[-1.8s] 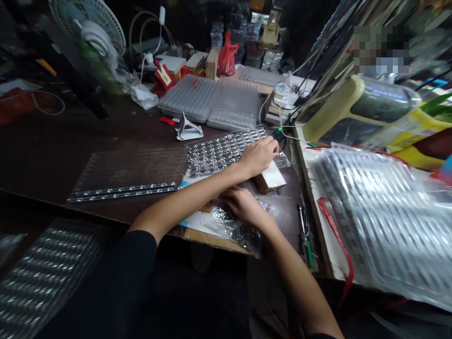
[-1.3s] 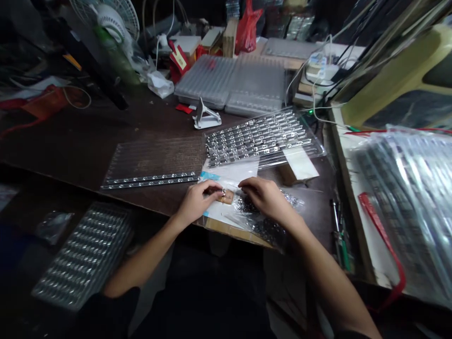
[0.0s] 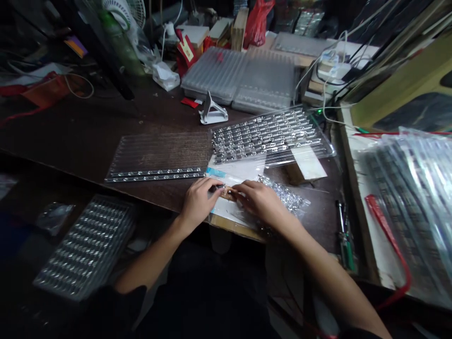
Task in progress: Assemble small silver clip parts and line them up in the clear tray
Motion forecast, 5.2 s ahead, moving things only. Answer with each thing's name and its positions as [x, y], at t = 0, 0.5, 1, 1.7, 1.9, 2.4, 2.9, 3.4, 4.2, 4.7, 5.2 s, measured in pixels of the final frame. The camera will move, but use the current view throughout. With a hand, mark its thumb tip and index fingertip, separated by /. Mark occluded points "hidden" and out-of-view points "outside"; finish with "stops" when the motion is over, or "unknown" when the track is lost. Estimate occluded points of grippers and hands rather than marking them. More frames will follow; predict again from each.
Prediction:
small silver clip: [221, 187] [236, 190] [236, 190] [199, 166] [203, 168] stops
small silver clip: hidden hidden hidden hidden hidden hidden [227, 185] [228, 190] [221, 189] [218, 188] [235, 190]
left hand: [223, 188]/[223, 185] [237, 192]/[236, 191] [234, 190]/[234, 190] [199, 166]/[200, 166] [200, 166]/[201, 167] [218, 159]/[218, 158] [226, 184]/[227, 183] [226, 188]/[227, 190] [219, 188]/[220, 188] [217, 189]/[216, 186] [235, 191]/[233, 189]
right hand: [236, 196]/[232, 191] [249, 199]/[247, 199] [244, 187]/[239, 187] [232, 194]/[226, 189] [240, 188]/[237, 185] [249, 197]/[249, 196] [252, 197]/[251, 200] [256, 194]/[247, 193] [240, 189]/[234, 191] [230, 195]/[225, 193] [246, 199]/[245, 197]

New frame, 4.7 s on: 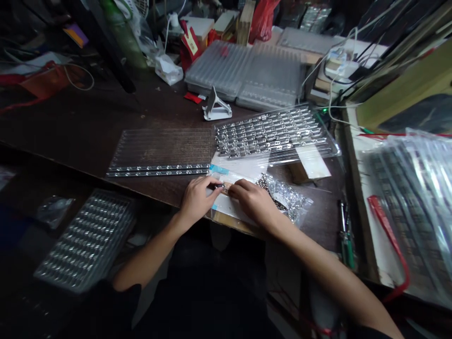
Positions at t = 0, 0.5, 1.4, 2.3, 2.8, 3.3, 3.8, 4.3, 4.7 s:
small silver clip: [222, 186] [239, 188] [240, 187] hidden hidden [198, 161] stops
small silver clip: hidden hidden hidden hidden [242, 159] [235, 189] [232, 188] [226, 183] [243, 188]
left hand: [221, 187]/[220, 184] [239, 188]/[237, 187] [238, 189]/[237, 188] [212, 156]/[217, 155] [236, 162]/[236, 161] [232, 189]/[234, 186] [228, 185]/[231, 184] [229, 185]/[230, 182] [240, 190]/[240, 188]
right hand: [233, 193]/[228, 191] [249, 197]/[248, 195] [253, 187]/[244, 186] [251, 195]/[249, 191] [256, 195]/[255, 199] [252, 184]/[244, 184] [239, 187]/[233, 187] [242, 192]/[239, 188] [251, 195]/[251, 196]

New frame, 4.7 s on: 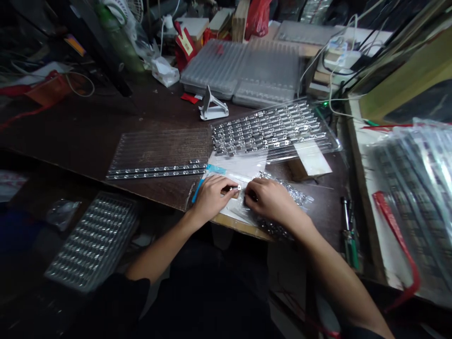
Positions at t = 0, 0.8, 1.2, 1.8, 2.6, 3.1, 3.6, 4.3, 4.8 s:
small silver clip: [237, 187] [203, 157] [203, 159] hidden hidden [183, 163] stops
small silver clip: hidden hidden hidden hidden [230, 153] [228, 188] [229, 188] [220, 185] [235, 183]
left hand: [236, 190]/[236, 188] [202, 159]/[203, 158] [199, 159]/[200, 159] [191, 159]/[192, 160] [229, 157]/[229, 156] [228, 188]/[227, 187] [228, 188]/[228, 188] [219, 186]/[220, 184] [232, 185]/[233, 182]
right hand: [248, 194]/[248, 195] [230, 192]/[226, 192] [231, 193]/[223, 189] [248, 197]/[245, 193] [251, 185]/[241, 186] [247, 184]/[242, 186] [242, 187]/[235, 187] [229, 193]/[227, 192] [253, 194]/[253, 192]

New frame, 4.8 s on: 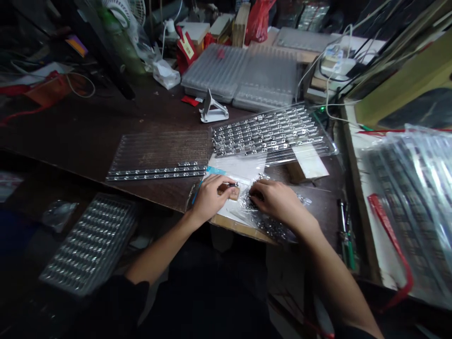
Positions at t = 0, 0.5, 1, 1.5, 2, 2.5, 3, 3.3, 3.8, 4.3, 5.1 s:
small silver clip: [235, 185] [235, 191] [234, 186] [198, 158] [192, 161] [183, 163] [173, 165] stops
small silver clip: hidden hidden hidden hidden hidden hidden hidden [244, 167] [229, 190] [218, 182] [222, 184]
left hand: [232, 187]/[233, 184] [235, 190]/[233, 190] [235, 190]/[232, 190] [199, 163]/[203, 156] [194, 161]/[199, 159] [204, 155]/[204, 155] [248, 153]/[247, 151] [234, 167]/[239, 164] [228, 190]/[227, 189] [220, 185]/[220, 184] [224, 186]/[225, 183]
right hand: [253, 195]/[252, 193] [251, 189]/[248, 191] [255, 183]/[247, 184] [232, 193]/[222, 190] [231, 194]/[222, 189] [252, 196]/[249, 197] [251, 186]/[247, 189] [254, 183]/[247, 182] [250, 186]/[241, 186] [233, 191]/[228, 189] [238, 195]/[234, 189]

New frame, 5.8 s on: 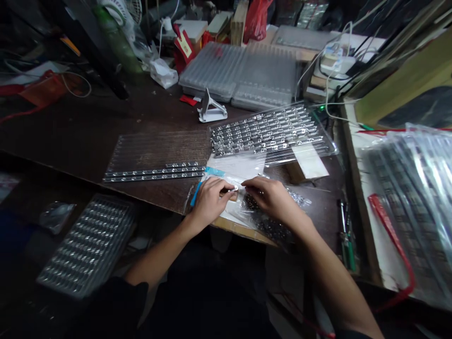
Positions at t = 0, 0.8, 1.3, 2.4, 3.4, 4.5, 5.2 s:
small silver clip: [235, 189] [190, 160] hidden [156, 167] [156, 167] [156, 167] hidden
small silver clip: hidden hidden hidden [241, 168] [220, 187] [235, 189] [190, 161]
left hand: [235, 191]/[233, 192] [191, 160]/[191, 160] [186, 162]/[188, 162] [238, 169]/[240, 166] [216, 186]/[218, 185] [232, 190]/[232, 190] [191, 161]/[192, 162]
right hand: [249, 190]/[242, 189] [228, 197]/[221, 193] [247, 199]/[244, 191] [250, 195]/[245, 194] [230, 194]/[225, 193] [244, 186]/[240, 186] [237, 190]/[225, 182]

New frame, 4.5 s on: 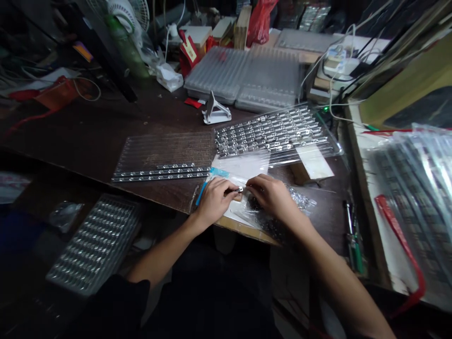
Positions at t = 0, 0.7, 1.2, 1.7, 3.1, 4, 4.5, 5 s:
small silver clip: [240, 189] [196, 162] hidden hidden hidden hidden hidden hidden
small silver clip: hidden hidden hidden hidden [229, 185] [222, 185] [223, 184] [241, 190]
left hand: [238, 190]/[237, 191] [197, 162]/[198, 163] [203, 164]/[204, 164] [275, 151]/[274, 147] [226, 186]/[227, 186] [220, 186]/[221, 183] [223, 185]/[224, 183] [240, 192]/[239, 191]
right hand: [249, 186]/[245, 187] [243, 190]/[231, 183] unknown

